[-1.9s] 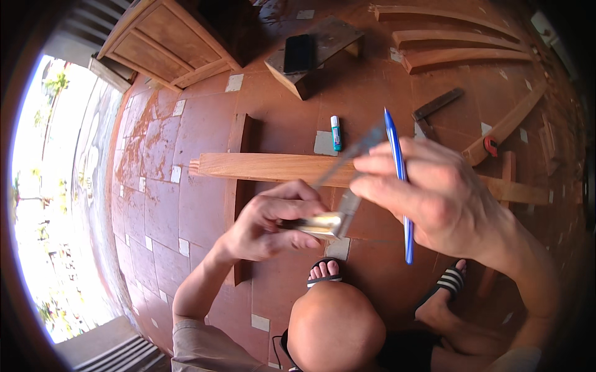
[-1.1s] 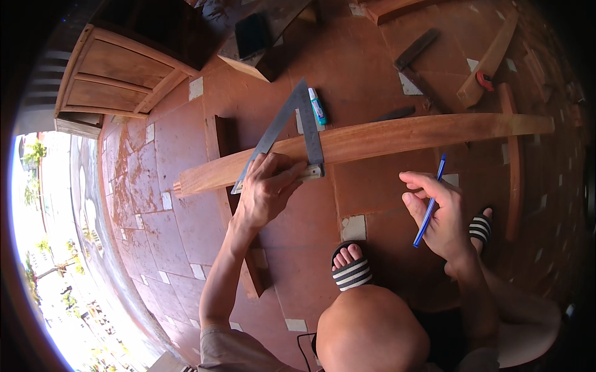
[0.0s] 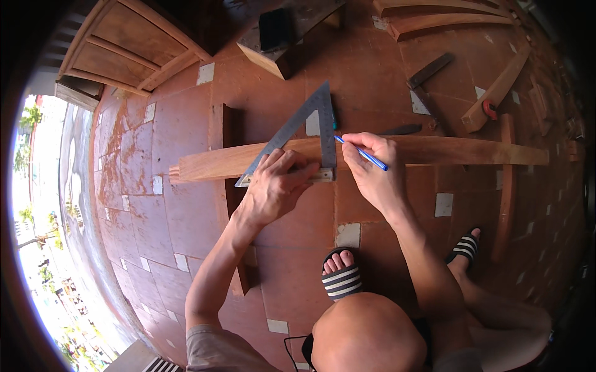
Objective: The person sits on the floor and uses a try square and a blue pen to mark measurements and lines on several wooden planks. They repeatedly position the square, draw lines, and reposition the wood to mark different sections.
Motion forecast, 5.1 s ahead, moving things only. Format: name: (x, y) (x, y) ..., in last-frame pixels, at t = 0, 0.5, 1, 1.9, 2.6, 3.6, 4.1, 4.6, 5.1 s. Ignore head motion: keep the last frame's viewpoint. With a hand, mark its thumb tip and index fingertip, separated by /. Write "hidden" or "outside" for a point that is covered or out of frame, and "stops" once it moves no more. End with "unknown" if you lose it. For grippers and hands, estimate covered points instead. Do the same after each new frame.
triangular metal try square: (301, 144) (300, 145) (287, 147) (290, 146) (283, 144) (412, 134) (413, 134) (414, 134) (433, 133)
blue ballpoint pen: (361, 153) (361, 200) (376, 209) (355, 153) (347, 221) (452, 228) (472, 170) (457, 187) (466, 211)
left hand: (305, 185)/(317, 166) (301, 184)/(310, 167) (290, 185)/(298, 167) (294, 184)/(301, 167) (283, 188)/(293, 168) (407, 174)/(422, 158) (410, 177)/(424, 160) (411, 177)/(425, 161) (428, 174)/(442, 158)
right hand: (345, 143)/(344, 141) (346, 193)/(347, 192) (359, 201)/(359, 199) (335, 145)/(334, 142) (336, 213)/(337, 211) (448, 217)/(441, 215) (465, 157)/(460, 157) (451, 178)/(450, 179) (461, 201)/(457, 199)

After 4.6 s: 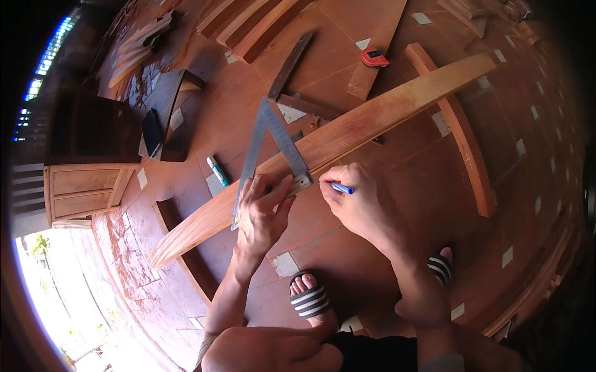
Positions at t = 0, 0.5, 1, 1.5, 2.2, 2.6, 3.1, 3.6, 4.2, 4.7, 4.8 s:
triangular metal try square: (266, 161) (287, 146) (287, 145) (287, 146) (289, 149) (290, 126) (348, 101) (380, 93) (386, 93) stops
blue ballpoint pen: (339, 187) (378, 200) (387, 200) (357, 137) (368, 164) (510, 111) (450, 81) (479, 88) (480, 94) (446, 87) (440, 85)
left hand: (290, 200)/(291, 179) (309, 186)/(311, 163) (309, 186)/(312, 165) (309, 187)/(311, 164) (311, 183)/(314, 161) (306, 174)/(312, 153) (371, 136)/(371, 115) (399, 130)/(401, 110) (403, 132)/(407, 110) stops
right hand: (321, 183)/(325, 183) (360, 195)/(360, 192) (368, 193)/(368, 189) (336, 132)/(336, 131) (356, 164)/(355, 164) (493, 111)/(492, 114) (437, 79)/(434, 80) (467, 80)/(460, 80) (469, 85)/(462, 84) (434, 82)/(429, 83) (429, 80)/(424, 81)

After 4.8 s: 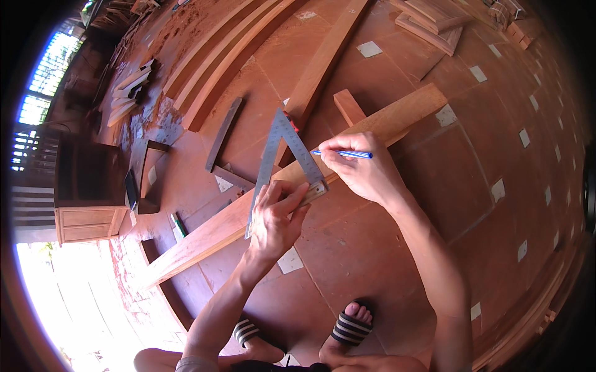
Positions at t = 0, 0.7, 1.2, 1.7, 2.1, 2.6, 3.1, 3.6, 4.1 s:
triangular metal try square: (282, 171) (283, 170) (293, 163) (293, 162) (294, 161) (293, 162) (226, 283) (324, 275) (335, 272)
blue ballpoint pen: (343, 153) (364, 181) (389, 165) (368, 152) (347, 148) (374, 197) (275, 263) (357, 260) (375, 243)
left hand: (304, 209)/(305, 187) (305, 208)/(306, 185) (312, 200)/(314, 180) (311, 200)/(314, 178) (314, 200)/(316, 179) (307, 204)/(306, 183) (205, 302)/(218, 282) (175, 211)/(172, 202) (169, 231)/(165, 224)
right hand: (322, 153)/(324, 152) (348, 179)/(350, 176) (373, 164)/(372, 164) (348, 151)/(348, 151) (334, 148)/(332, 149) (355, 190)/(356, 187) (257, 278)/(265, 261) (340, 260)/(346, 255) (360, 245)/(365, 238)

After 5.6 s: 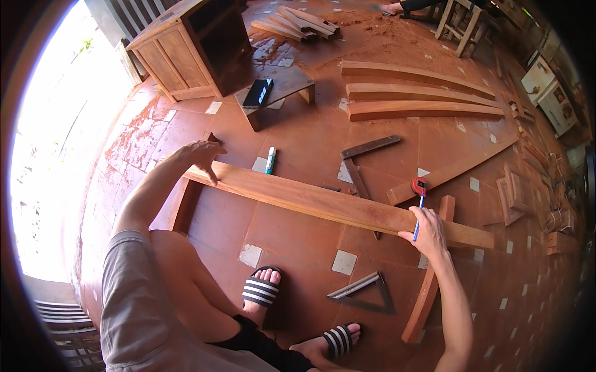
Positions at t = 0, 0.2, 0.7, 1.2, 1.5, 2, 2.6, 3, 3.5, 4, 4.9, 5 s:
blue ballpoint pen: (419, 217) (419, 216) (439, 221) (436, 212) (437, 218) (426, 220) (443, 303) (451, 316) (395, 340) (386, 339) (332, 271) (336, 273)
long curved wooden plank with tenon end: (312, 199) (318, 200) (334, 206) (342, 202) (342, 211) (349, 206) (389, 271) (395, 292) (415, 324) (402, 324) (428, 337) (427, 337)
left hand: (213, 186)/(221, 154) (210, 191)/(222, 163) (225, 191)/(230, 168) (246, 175)/(228, 170) (243, 182)/(223, 174) (287, 170)/(277, 154) (332, 188)/(303, 198) (334, 215)/(303, 237) (383, 294)/(346, 310) (378, 298)/(352, 311) (352, 257)/(343, 255) (356, 257)/(347, 256)
right hand: (402, 235)/(412, 209) (403, 234)/(413, 211) (423, 242)/(431, 216) (425, 236)/(431, 210) (428, 244)/(431, 217) (417, 248)/(423, 224) (432, 323)/(438, 307) (444, 322)/(449, 313) (405, 332)/(392, 330) (396, 328)/(383, 326) (321, 294)/(329, 289) (327, 297)/(334, 291)

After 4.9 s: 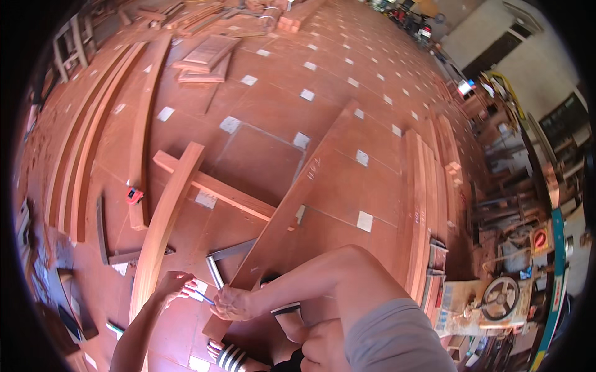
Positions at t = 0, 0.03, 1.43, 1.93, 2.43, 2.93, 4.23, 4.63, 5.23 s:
triangular metal try square: (226, 260) (226, 260) (226, 260) (226, 260) (234, 264) (226, 267) (199, 287) (198, 284) (196, 281)
blue ballpoint pen: (205, 298) (207, 294) (383, 271) (303, 213) (247, 228) (238, 228) (234, 273) (223, 238) (213, 257)
long curved wooden plank with tenon end: (291, 205) (290, 206) (397, 207) (390, 210) hidden hidden hidden hidden hidden
long curved wooden plank with X mark: (154, 246) (154, 246) (154, 246) (154, 246) (154, 246) (145, 296) (190, 278) stops
left hand: (193, 276)/(194, 281) (193, 272)/(195, 277) (202, 273)/(203, 277) (167, 269)/(170, 272) (87, 336)/(92, 336) (142, 357)/(125, 351) (186, 288)/(177, 273) (186, 284)/(178, 269) (188, 281)/(179, 267)
right hand: (230, 310)/(223, 302) (233, 305)/(226, 297) (392, 283)/(391, 280) (298, 221)/(297, 218) (253, 245)/(248, 233) (239, 242)/(242, 233) (218, 283)/(224, 280) (220, 231)/(216, 236) (202, 260)/(200, 255)

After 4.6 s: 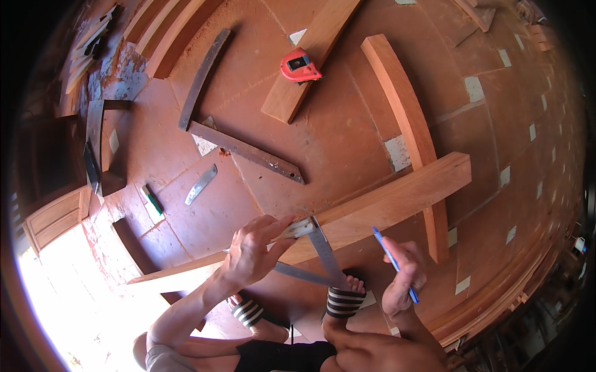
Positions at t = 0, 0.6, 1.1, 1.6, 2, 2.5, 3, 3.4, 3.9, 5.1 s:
triangular metal try square: (305, 256) (307, 254) (309, 253) (315, 252) (319, 249) (320, 249) (309, 245) (176, 274) (195, 268) (202, 277)
blue ballpoint pen: (396, 265) (359, 260) (354, 258) (381, 268) (374, 256) (370, 251) (404, 265) (378, 201) (295, 296) (224, 287)
long curved wooden plank with X mark: (296, 244) (296, 244) (296, 244) (296, 244) (296, 244) (296, 244) (296, 244) (257, 243) (215, 260) (215, 260)
left hand: (289, 243)/(291, 215) (294, 242)/(295, 215) (294, 242)/(296, 215) (298, 240)/(302, 212) (305, 238)/(309, 210) (306, 237)/(309, 209) (286, 230)/(290, 206) (150, 269)/(146, 250) (176, 256)/(175, 240) (194, 267)/(191, 249)
right hand: (404, 264)/(384, 240) (341, 249)/(344, 239) (341, 249)/(343, 242) (362, 257)/(363, 252) (358, 244)/(359, 237) (353, 241)/(356, 233) (375, 252)/(378, 239) (376, 215)/(363, 190) (280, 283)/(268, 257) (215, 278)/(215, 269)

